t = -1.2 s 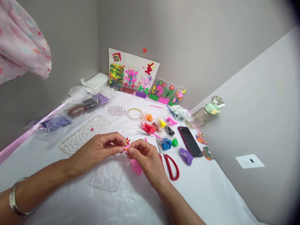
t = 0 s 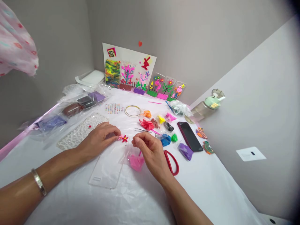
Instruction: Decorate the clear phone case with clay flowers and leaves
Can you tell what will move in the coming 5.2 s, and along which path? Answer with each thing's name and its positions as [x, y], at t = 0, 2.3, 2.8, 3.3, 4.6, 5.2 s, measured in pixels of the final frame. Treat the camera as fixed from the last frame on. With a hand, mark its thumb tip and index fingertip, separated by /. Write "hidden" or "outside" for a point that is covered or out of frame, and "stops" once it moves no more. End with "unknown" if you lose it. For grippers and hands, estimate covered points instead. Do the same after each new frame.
pink sculpting tool: hidden [148, 146] [144, 124] [130, 124] [128, 127] [133, 123]
right hand: [134, 137]/[132, 142] [154, 142]/[152, 148] [142, 120]/[141, 129] [130, 121]/[130, 126] [129, 125]/[130, 130] [132, 120]/[130, 124]

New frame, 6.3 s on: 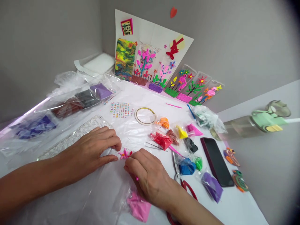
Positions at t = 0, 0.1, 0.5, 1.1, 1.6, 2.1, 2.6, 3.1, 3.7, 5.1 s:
pink sculpting tool: [132, 169] [131, 169] [138, 153] [134, 155] [133, 156] [139, 147] [136, 153] [132, 154] [136, 172] [149, 155]
left hand: [117, 153]/[115, 155] [117, 154]/[115, 155] [116, 154]/[114, 150] [115, 153]/[114, 149] [115, 154]/[114, 150] [115, 154]/[114, 150] [115, 153]/[114, 151] [115, 155]/[114, 151] [116, 154]/[114, 150] [122, 149]/[117, 150]
right hand: [128, 165]/[124, 174] [128, 166]/[124, 176] [137, 154]/[133, 159] [134, 155]/[129, 161] [134, 157]/[129, 162] [138, 146]/[137, 151] [134, 150]/[132, 159] [132, 151]/[130, 160] [136, 175]/[130, 181] [147, 156]/[139, 159]

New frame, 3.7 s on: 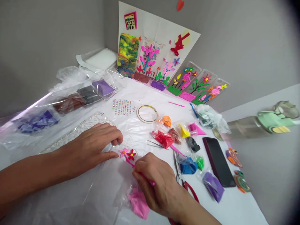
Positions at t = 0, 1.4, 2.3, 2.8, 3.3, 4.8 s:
pink sculpting tool: [138, 170] [152, 153] [158, 151] [157, 180] [155, 174] hidden
bag of green clay: [200, 163] [200, 163] [200, 163] [200, 163] [200, 163] [163, 188]
left hand: [117, 151]/[115, 147] [124, 146]/[118, 147] [125, 138]/[117, 142] [113, 125]/[94, 136] [116, 128]/[102, 136] [158, 203]/[162, 199]
right hand: [138, 173]/[132, 178] [150, 154]/[142, 157] [156, 148]/[148, 151] [161, 178]/[146, 171] [163, 177]/[152, 174] [181, 215]/[179, 218]

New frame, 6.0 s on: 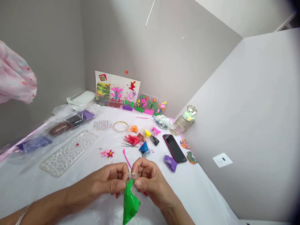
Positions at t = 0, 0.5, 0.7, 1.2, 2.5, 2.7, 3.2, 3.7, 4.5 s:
bag of green clay: [130, 200] [127, 186] [132, 172] [131, 172] [130, 169] [130, 173] [132, 176] [131, 172] [157, 154]
lump of green clay: hidden hidden hidden hidden hidden hidden [122, 173] [118, 173] [108, 143]
left hand: [129, 184]/[121, 186] [129, 167]/[121, 175] [129, 176]/[122, 177] [128, 172]/[120, 183] [124, 173]/[125, 171] [122, 174]/[126, 172] [122, 175]/[129, 176] [120, 173]/[124, 177] [109, 145]/[117, 140]
right hand: [134, 185]/[135, 177] [119, 210]/[128, 165] [124, 181]/[134, 166] [132, 174]/[137, 175] [125, 182]/[126, 166] [123, 177]/[126, 169] [124, 176]/[130, 169] [125, 173]/[127, 173] [157, 154]/[154, 153]

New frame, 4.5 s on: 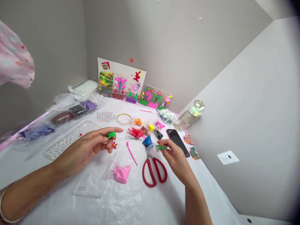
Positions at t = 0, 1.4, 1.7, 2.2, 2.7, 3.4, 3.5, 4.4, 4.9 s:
lump of green clay: [112, 135] [131, 156] [131, 160] [126, 176] [129, 163] [127, 165] stops
small green clay leaf: hidden hidden hidden hidden [108, 134] hidden hidden [101, 149] [100, 151]
left hand: [113, 137]/[121, 132] [127, 157]/[127, 158] [128, 159]/[127, 159] [120, 156]/[121, 158] [111, 136]/[112, 137] [107, 139]/[94, 152] [107, 140]/[100, 150] [100, 149]/[99, 151] [103, 144]/[105, 144]
right hand: [161, 148]/[158, 146] [130, 158]/[128, 158] [129, 162]/[125, 162] [121, 179]/[122, 183] [123, 164]/[125, 167] [121, 167]/[123, 170] [121, 168]/[123, 170] [118, 168]/[121, 171] [116, 170]/[123, 166]

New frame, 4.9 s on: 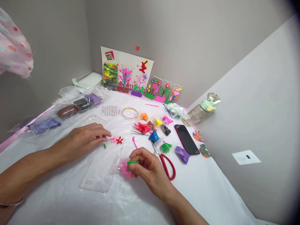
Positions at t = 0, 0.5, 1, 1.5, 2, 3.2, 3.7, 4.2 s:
lump of green clay: [132, 163] [125, 165] [124, 180] [127, 173] [130, 167] hidden hidden hidden
small green clay leaf: hidden hidden [114, 137] [109, 132] hidden hidden [103, 145] [103, 148]
left hand: [108, 139]/[111, 139] [125, 166]/[127, 169] [114, 138]/[117, 139] [113, 134]/[113, 134] [115, 140]/[112, 145] [105, 144]/[107, 147] [102, 146]/[102, 147] [102, 148]/[102, 149]
right hand: [123, 167]/[130, 162] [122, 165]/[127, 165] [116, 184]/[125, 183] [124, 169]/[128, 171] [128, 163]/[130, 168] [126, 166]/[129, 170] stops

